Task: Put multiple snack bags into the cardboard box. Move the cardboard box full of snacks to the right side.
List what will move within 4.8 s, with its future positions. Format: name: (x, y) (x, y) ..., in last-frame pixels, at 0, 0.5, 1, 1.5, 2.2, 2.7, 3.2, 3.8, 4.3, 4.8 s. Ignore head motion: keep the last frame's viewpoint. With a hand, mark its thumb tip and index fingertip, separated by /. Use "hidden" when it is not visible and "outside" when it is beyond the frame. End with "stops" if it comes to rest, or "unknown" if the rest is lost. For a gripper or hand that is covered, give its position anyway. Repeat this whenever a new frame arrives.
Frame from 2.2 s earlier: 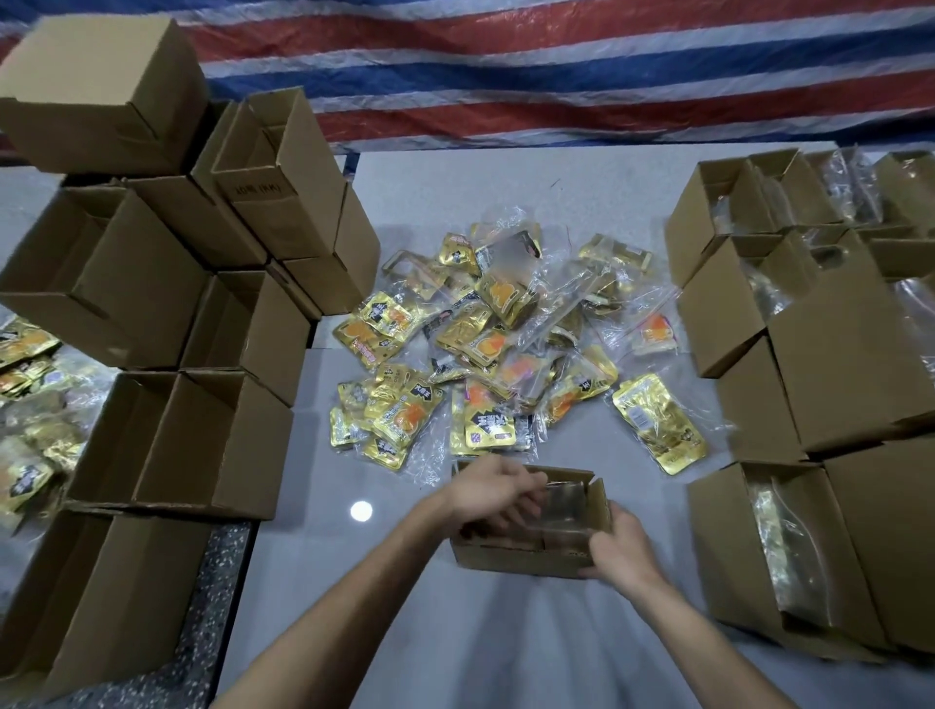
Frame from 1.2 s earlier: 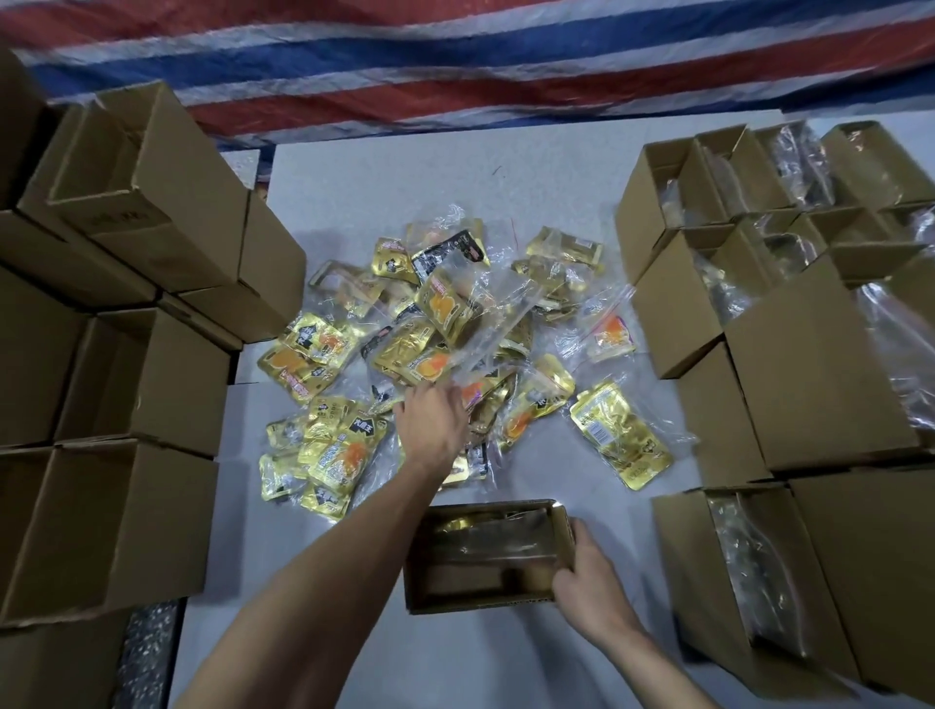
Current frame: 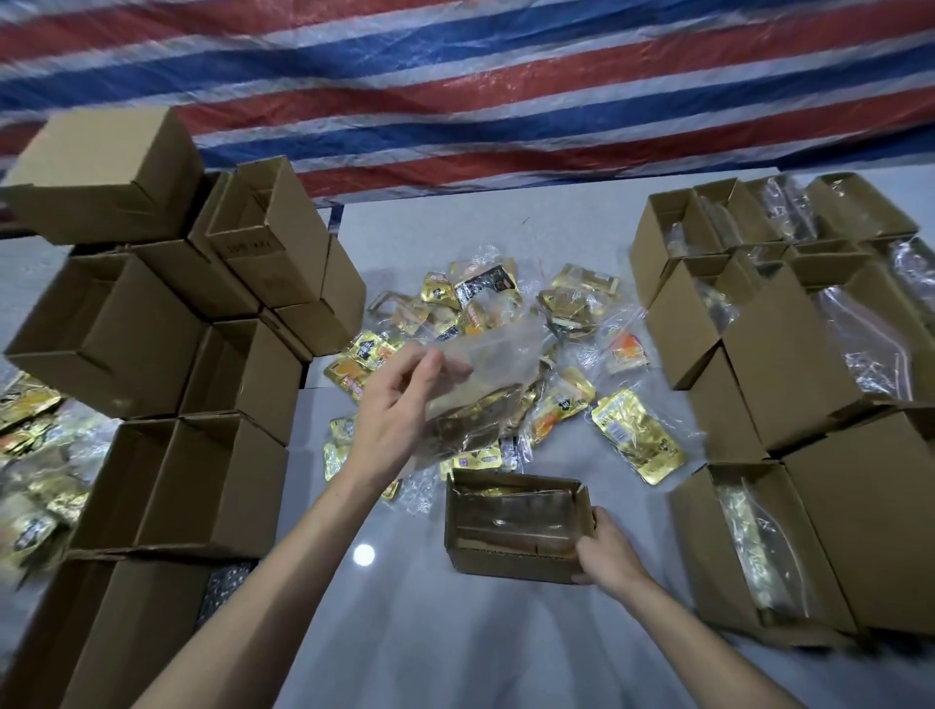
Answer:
small open cardboard box: (519, 526) (518, 544) (515, 545) (516, 535) (511, 532) (526, 535) (635, 437) (683, 375) (681, 367) (658, 379)
clear zip bag of gold and orange snacks: (479, 392) (547, 452) (528, 517) (530, 537) (522, 537) (547, 538) (634, 434) (683, 376) (682, 365) (658, 379)
clear zip bag of gold snacks: (638, 436) (638, 436) (638, 436) (638, 436) (638, 436) (638, 436) hidden hidden (597, 456) (546, 493)
left hand: (436, 348)/(461, 366) (491, 380)/(509, 407) (486, 468)/(492, 496) (479, 514)/(481, 514) (530, 535)/(511, 549) (538, 520)/(529, 533) (539, 345)/(544, 339) (610, 427)/(602, 400) (605, 460)/(612, 445) (563, 473)/(551, 475)
right hand: (573, 536)/(570, 515) (561, 544)/(561, 519) (568, 557)/(557, 535) (579, 564)/(555, 538) (567, 559)/(558, 537) (588, 570)/(564, 552) (667, 500)/(651, 497) (688, 462)/(677, 453) (692, 449)/(689, 428) (656, 447)/(667, 443)

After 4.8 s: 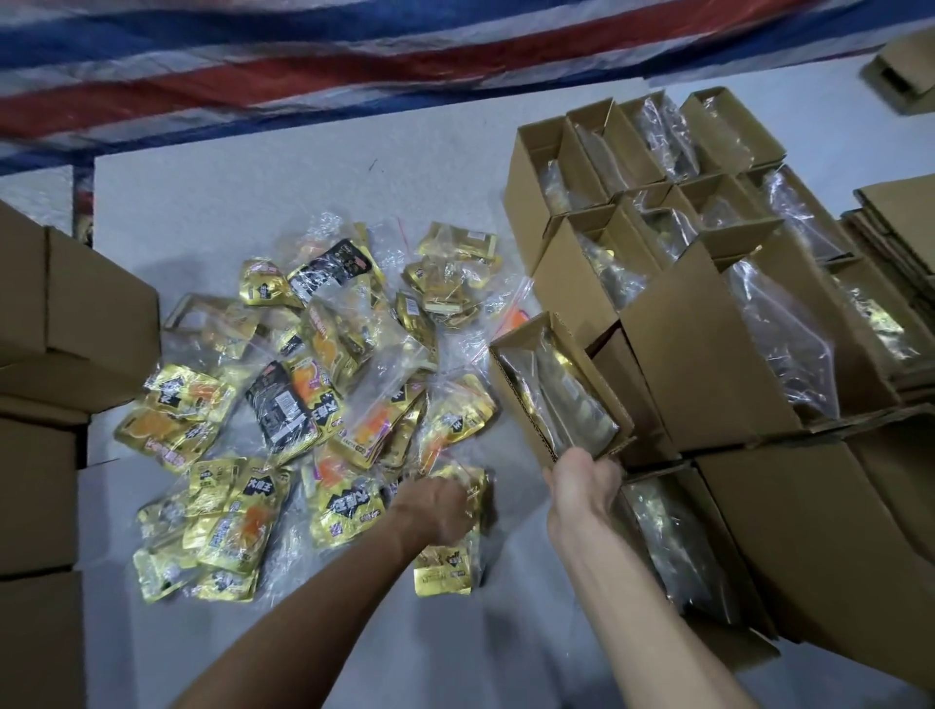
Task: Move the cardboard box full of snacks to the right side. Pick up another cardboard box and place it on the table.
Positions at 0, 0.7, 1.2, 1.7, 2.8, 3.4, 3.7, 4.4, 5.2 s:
small open cardboard box: (560, 395) (560, 393) (579, 397) (595, 409) stops
small open cardboard box: hidden hidden hidden hidden outside outside outside (461, 669) (460, 683)
clear zip bag of gold and orange snacks: (560, 395) (565, 393) (593, 399) (610, 407) (614, 415) stops
clear zip bag of gold snacks: (450, 534) (450, 537) (450, 539) (450, 547) (445, 539) (445, 539) (445, 539) (445, 539) (470, 523)
left hand: (466, 510)/(453, 509) (464, 500)/(460, 501) (460, 497)/(450, 495) (460, 499)/(449, 495) outside outside outside (312, 621)/(320, 605) (458, 468)/(478, 436)
right hand: (566, 472)/(576, 457) (561, 422)/(517, 439) (569, 441)/(552, 422) (596, 446)/(578, 421) (406, 640)/(392, 650) (415, 654)/(402, 666) (425, 647)/(435, 645) (522, 628)/(505, 598) (535, 633)/(509, 587)

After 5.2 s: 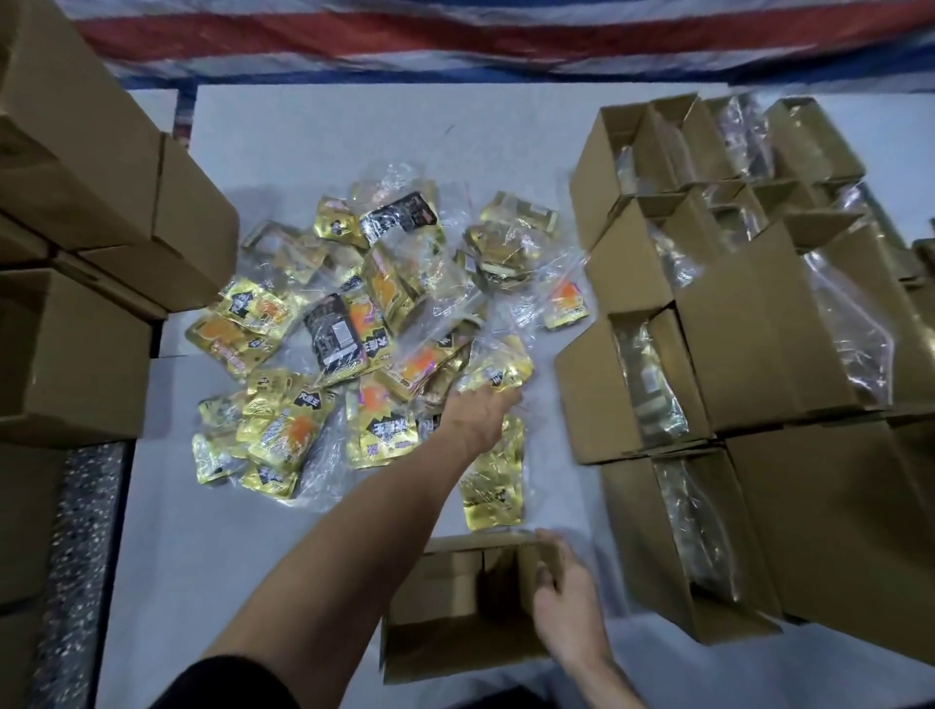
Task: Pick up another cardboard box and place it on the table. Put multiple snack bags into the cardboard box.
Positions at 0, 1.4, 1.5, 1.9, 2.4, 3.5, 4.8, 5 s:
small open cardboard box: (467, 604) (460, 608) (461, 610) (453, 621) (445, 631) (436, 654) (440, 577) (448, 556)
clear zip bag of gold snacks: (494, 471) (484, 475) (483, 472) (448, 480) (397, 463) (454, 567) (473, 526) (500, 513)
left hand: (492, 417)/(515, 392) (492, 415)/(478, 435) (478, 413)/(468, 416) (419, 465)/(420, 453) (383, 491)/(377, 520) outside (440, 567)/(434, 548) (498, 545)/(489, 560)
right hand: (545, 571)/(527, 527) (538, 584)/(513, 537) (541, 590)/(514, 543) (535, 604)/(508, 561) (517, 594)/(497, 576) (494, 601)/(489, 612) (522, 547)/(504, 562) (530, 520)/(511, 535)

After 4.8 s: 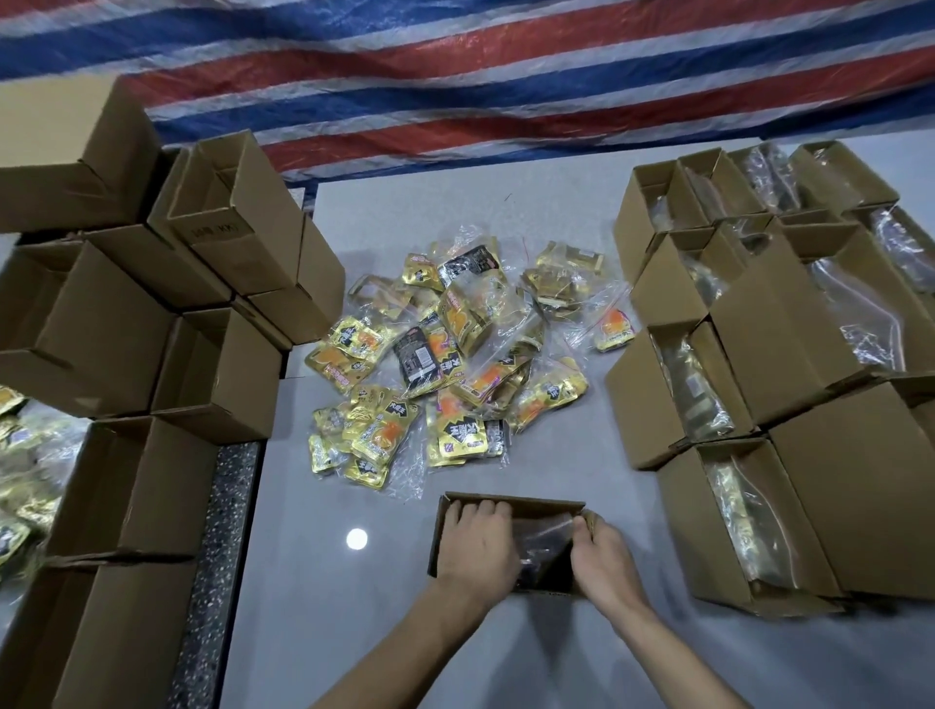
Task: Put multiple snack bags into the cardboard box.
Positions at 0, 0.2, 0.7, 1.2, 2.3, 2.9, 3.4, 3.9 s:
small open cardboard box: (508, 544) (515, 527) (518, 511) (509, 486) (500, 533) (499, 581) (504, 591) (510, 580)
clear zip bag of gold snacks: (538, 547) (563, 537) (549, 565) (511, 571) stops
clear zip bag of dark gold snacks: (497, 358) (497, 358) (497, 358) (502, 350) (494, 408) (522, 544) (534, 556) (523, 551)
left hand: (509, 529)/(503, 518) (557, 509)/(551, 526) (526, 458)/(510, 472) (513, 375)/(496, 379) (461, 392)/(472, 387) (474, 503)/(490, 503) (481, 519)/(492, 525) (469, 525)/(477, 532)
right hand: (580, 520)/(563, 534) (585, 498)/(569, 511) (578, 471)/(569, 474) (574, 455)/(570, 464) (551, 513)/(550, 516) (555, 568)/(552, 567) (550, 587)/(553, 570) (542, 550)/(552, 553)

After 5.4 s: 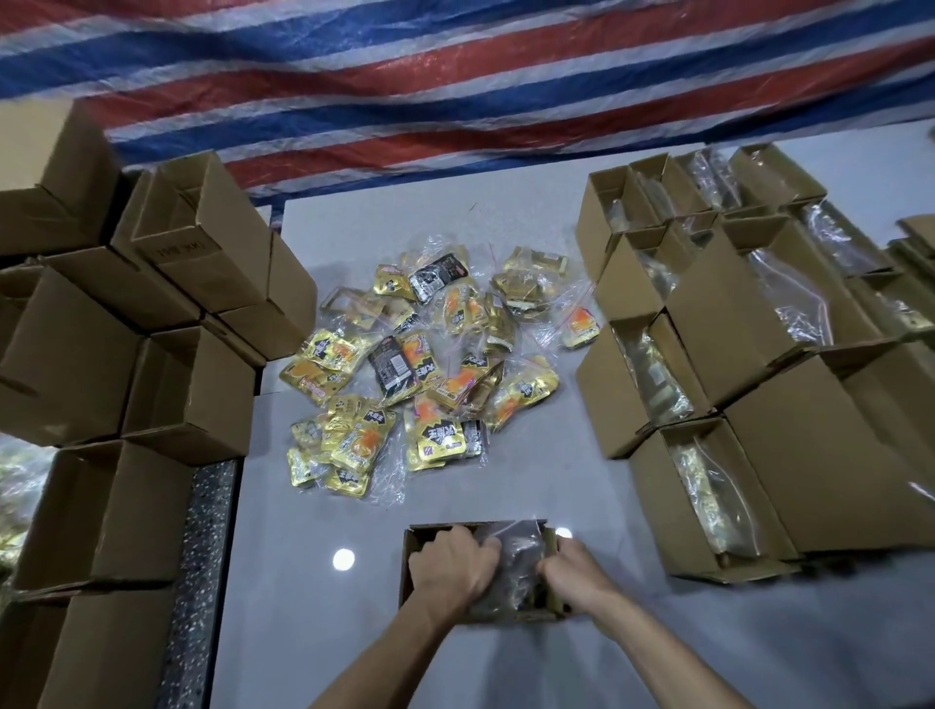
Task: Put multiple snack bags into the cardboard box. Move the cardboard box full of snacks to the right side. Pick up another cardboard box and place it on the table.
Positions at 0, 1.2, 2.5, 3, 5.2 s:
small open cardboard box: (482, 572) (565, 436) (595, 398) stops
small open cardboard box: (80, 648) (80, 648) (80, 648) (80, 648) (154, 686)
clear zip bag of dark gold snacks: (508, 564) (575, 425) (596, 382) stops
left hand: (489, 535)/(464, 545) (535, 398)/(527, 385) (564, 351)/(540, 348) (519, 399)/(526, 404) outside
right hand: (537, 572)/(514, 567) (602, 489)/(590, 490) (595, 431)/(598, 444) (525, 448)/(520, 472) (385, 544)/(376, 550)

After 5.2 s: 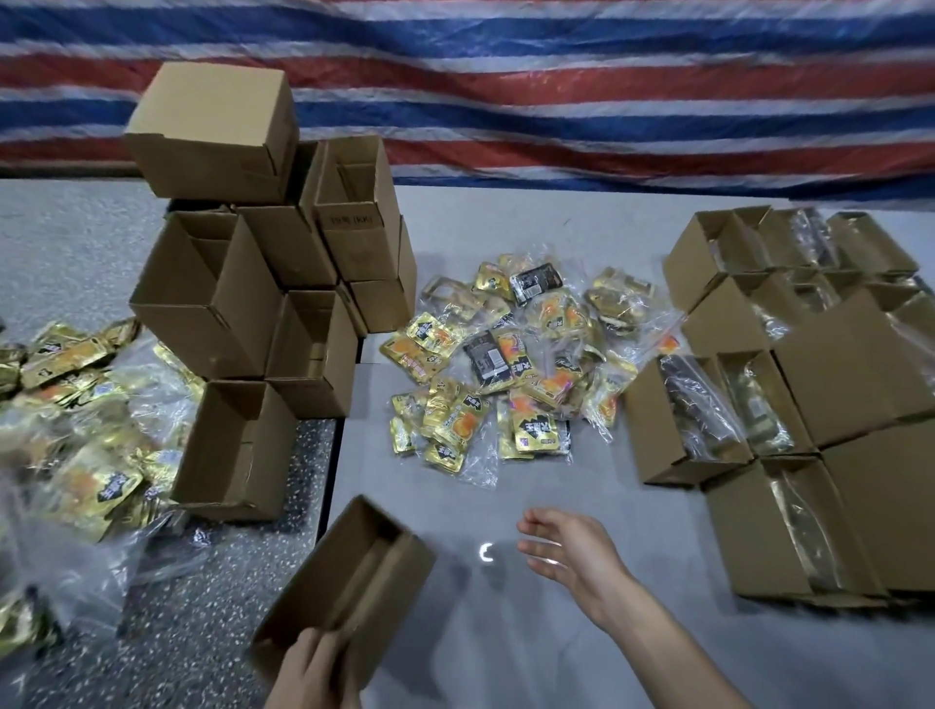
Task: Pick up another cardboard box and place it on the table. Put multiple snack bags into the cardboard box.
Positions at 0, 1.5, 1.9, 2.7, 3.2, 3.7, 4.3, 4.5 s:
small open cardboard box: (343, 599) (524, 538) (523, 538) (521, 529) (527, 481) (534, 474) (532, 484) (532, 483)
clear zip bag of yellow and orange snacks: (454, 418) (454, 418) (455, 416) (451, 434) (440, 425) (433, 442) (441, 442) (446, 446)
left hand: (353, 668)/(359, 649) (446, 460)/(441, 465) (500, 500)/(492, 453) (466, 461)/(445, 494) (440, 431)/(403, 441) (453, 392)/(441, 402) (468, 403)/(459, 412) (471, 403)/(453, 410)
right hand: (532, 515)/(521, 519) (584, 562)/(571, 539) (579, 566)/(565, 537) (572, 549)/(562, 531) (579, 471)/(567, 457) (591, 457)/(585, 444) (584, 475)/(570, 467) (584, 475)/(570, 458)

